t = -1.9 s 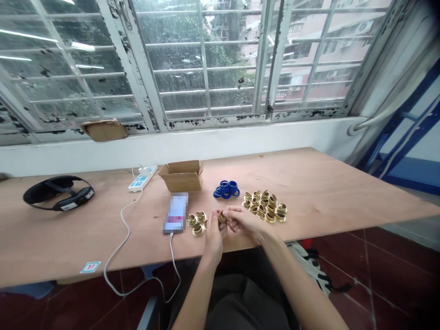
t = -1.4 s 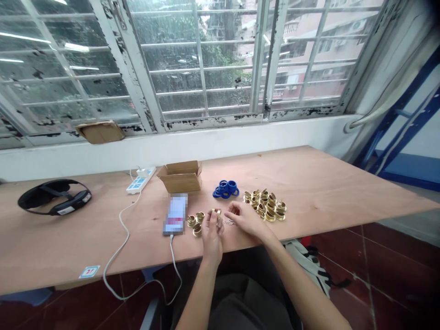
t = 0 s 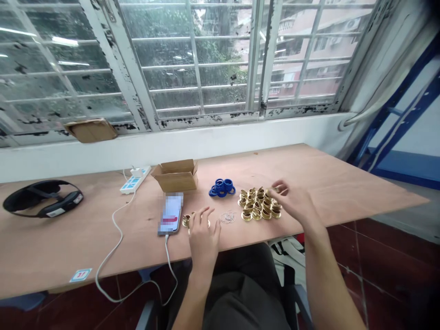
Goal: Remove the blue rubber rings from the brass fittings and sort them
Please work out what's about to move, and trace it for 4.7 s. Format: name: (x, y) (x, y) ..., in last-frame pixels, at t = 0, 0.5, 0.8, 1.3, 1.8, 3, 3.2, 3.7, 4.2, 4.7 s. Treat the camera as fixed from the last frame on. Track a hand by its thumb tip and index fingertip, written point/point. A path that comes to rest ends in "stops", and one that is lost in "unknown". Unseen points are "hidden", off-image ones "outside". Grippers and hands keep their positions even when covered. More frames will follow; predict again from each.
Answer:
left hand: (217, 221)/(217, 210) (216, 224)/(220, 214) (215, 224)/(222, 215) (215, 224)/(220, 214) (207, 213)/(213, 224) (210, 211)/(212, 223) (209, 213)/(210, 223) (206, 211)/(210, 220) (211, 213)/(211, 215) (227, 220)/(216, 210)
right hand: (268, 191)/(271, 190) (275, 193)/(276, 194) (278, 192)/(278, 195) (278, 193)/(277, 196) (239, 199)/(239, 202) (211, 222)/(214, 230) (209, 218)/(216, 230) (210, 226)/(221, 234) (224, 215)/(223, 217) (220, 215)/(220, 213)

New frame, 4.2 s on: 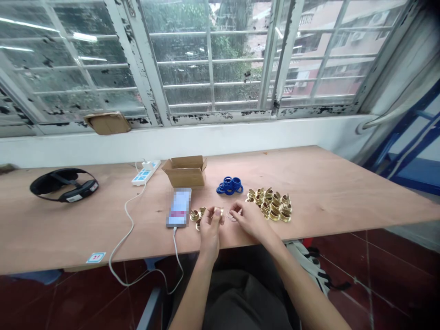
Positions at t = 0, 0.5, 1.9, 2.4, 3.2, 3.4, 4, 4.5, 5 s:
brass fitting: (219, 214) (226, 214) hidden hidden hidden hidden (263, 222) stops
brass fitting: (198, 225) (198, 225) (208, 224) (221, 224) (221, 220) (221, 220) (217, 219) (213, 218) (209, 213)
left hand: (220, 209)/(220, 210) (235, 217)/(224, 206) (210, 227)/(213, 217) (219, 210)/(224, 219) unknown
right hand: (232, 212)/(231, 214) (229, 211)/(228, 209) (260, 222)/(256, 217) (228, 227)/(229, 226) (227, 219)/(221, 216) (225, 218)/(222, 213) (217, 217)/(221, 228) (218, 213)/(225, 223) (231, 212)/(231, 213)

